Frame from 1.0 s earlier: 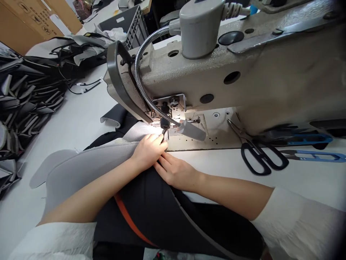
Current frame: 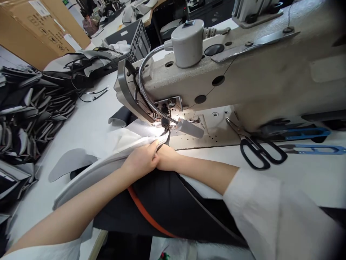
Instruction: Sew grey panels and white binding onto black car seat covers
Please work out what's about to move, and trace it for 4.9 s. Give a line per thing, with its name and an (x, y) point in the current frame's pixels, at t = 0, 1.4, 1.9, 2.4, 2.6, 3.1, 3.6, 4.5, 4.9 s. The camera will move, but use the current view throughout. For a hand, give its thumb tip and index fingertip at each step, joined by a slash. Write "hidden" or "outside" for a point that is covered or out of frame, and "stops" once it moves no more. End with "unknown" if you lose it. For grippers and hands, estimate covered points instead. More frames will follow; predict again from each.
black seat cover with orange stripe and grey and white panels: (149, 189) (151, 182) (151, 177) (155, 178) (154, 178) (157, 176) (151, 171) (164, 184) (158, 178)
left hand: (153, 154)/(160, 145) (160, 143)/(168, 134) (160, 139)/(170, 134) (162, 140)/(167, 136) (166, 140)/(166, 139) (151, 153)/(158, 140) unknown
right hand: (155, 159)/(151, 161) (175, 155)/(165, 157) (174, 154)/(163, 152) (176, 150)/(167, 150) (178, 148)/(170, 148) (178, 153)/(167, 153) (179, 153)/(166, 151) (177, 162)/(166, 161) (178, 163)/(166, 160)

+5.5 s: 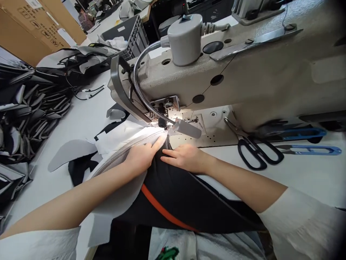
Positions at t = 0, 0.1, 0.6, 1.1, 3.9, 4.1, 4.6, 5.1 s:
black seat cover with orange stripe and grey and white panels: (151, 181) (151, 181) (152, 180) (151, 176) (137, 156) (139, 160) (133, 169) (130, 170)
left hand: (149, 153)/(161, 138) (151, 153)/(161, 138) (157, 148)/(164, 135) (156, 150)/(164, 136) (151, 154)/(163, 140) (134, 167)/(151, 152) (117, 198)/(127, 200) (112, 158)/(123, 145)
right hand: (174, 157)/(164, 158) (174, 157)/(163, 158) (173, 154)/(164, 155) (183, 150)/(168, 153) (169, 176)/(166, 174) (172, 175)/(168, 173) (169, 174)/(161, 171) (176, 199)/(149, 197)

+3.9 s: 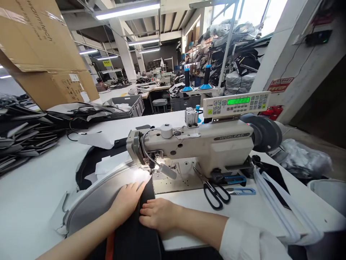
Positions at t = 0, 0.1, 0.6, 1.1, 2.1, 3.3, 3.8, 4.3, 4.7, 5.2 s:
black seat cover with orange stripe and grey and white panels: (119, 199) (120, 202) (114, 210) (107, 217) (93, 222) (105, 226) (109, 218) (111, 222) (112, 219) (110, 219)
left hand: (133, 195)/(146, 183) (113, 211)/(133, 194) (93, 243)/(100, 250) (87, 204)/(104, 188) (107, 176)/(109, 185) (124, 186)/(123, 183) (123, 181)/(127, 186) (138, 187)/(138, 179) (143, 186)/(142, 178) (140, 182)/(134, 185)
right hand: (146, 222)/(143, 221) (150, 220)/(146, 219) (148, 218)/(140, 216) (151, 252)/(122, 250) (111, 197)/(108, 201) (112, 200)/(107, 200) (102, 209)/(108, 190) unknown

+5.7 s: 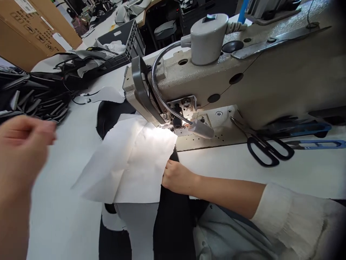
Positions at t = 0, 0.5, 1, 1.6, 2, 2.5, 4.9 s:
black seat cover with orange stripe and grey and white panels: (139, 181) (142, 181) (141, 180) (141, 183) (142, 182) (146, 180) (143, 157)
right hand: (167, 174)/(165, 179) (164, 175)/(161, 177) (162, 175)/(161, 176) (163, 175)/(162, 177) (178, 153)/(171, 147) (180, 142)/(172, 135) outside

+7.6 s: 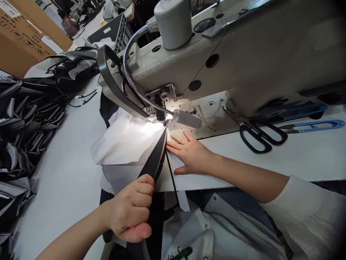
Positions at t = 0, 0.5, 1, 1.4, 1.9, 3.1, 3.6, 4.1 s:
black seat cover with orange stripe and grey and white panels: (132, 159) (134, 161) (133, 159) (135, 162) (136, 170) (142, 149) (143, 148) (144, 152)
small black panel with white backing: (178, 166) (178, 167) (176, 166) (177, 168) (179, 175) (183, 175) (181, 171) (181, 167)
left hand: (150, 229)/(137, 224) (168, 233)/(151, 225) (163, 233)/(146, 226) (181, 223)/(162, 219) (154, 143)/(159, 129) (155, 147)/(163, 131) stops
right hand: (172, 172)/(165, 146) (169, 171)/(165, 147) (168, 170)/(166, 146) (167, 167)/(165, 147) (168, 161)/(164, 157) (169, 173)/(163, 156) (171, 173)/(162, 149) (171, 173)/(163, 149)

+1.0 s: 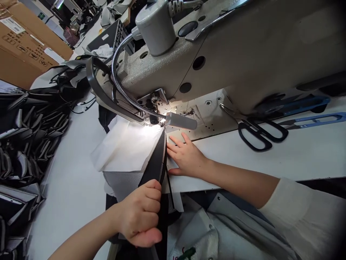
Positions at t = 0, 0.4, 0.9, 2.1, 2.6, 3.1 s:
black seat cover with orange stripe and grey and white panels: (132, 162) (135, 166) (137, 173) (143, 152) (144, 150) (145, 154)
small black panel with white backing: (176, 168) (176, 170) (178, 176) (182, 176) (180, 172) (179, 169)
left hand: (158, 237)/(144, 230) (178, 226)/(161, 223) (152, 145)/(157, 132) (154, 149)/(161, 133) stops
right hand: (167, 172)/(164, 148) (166, 168)/(164, 149) (167, 163)/(163, 159) (168, 175)/(162, 158) (171, 175)/(161, 151) (170, 175)/(161, 151)

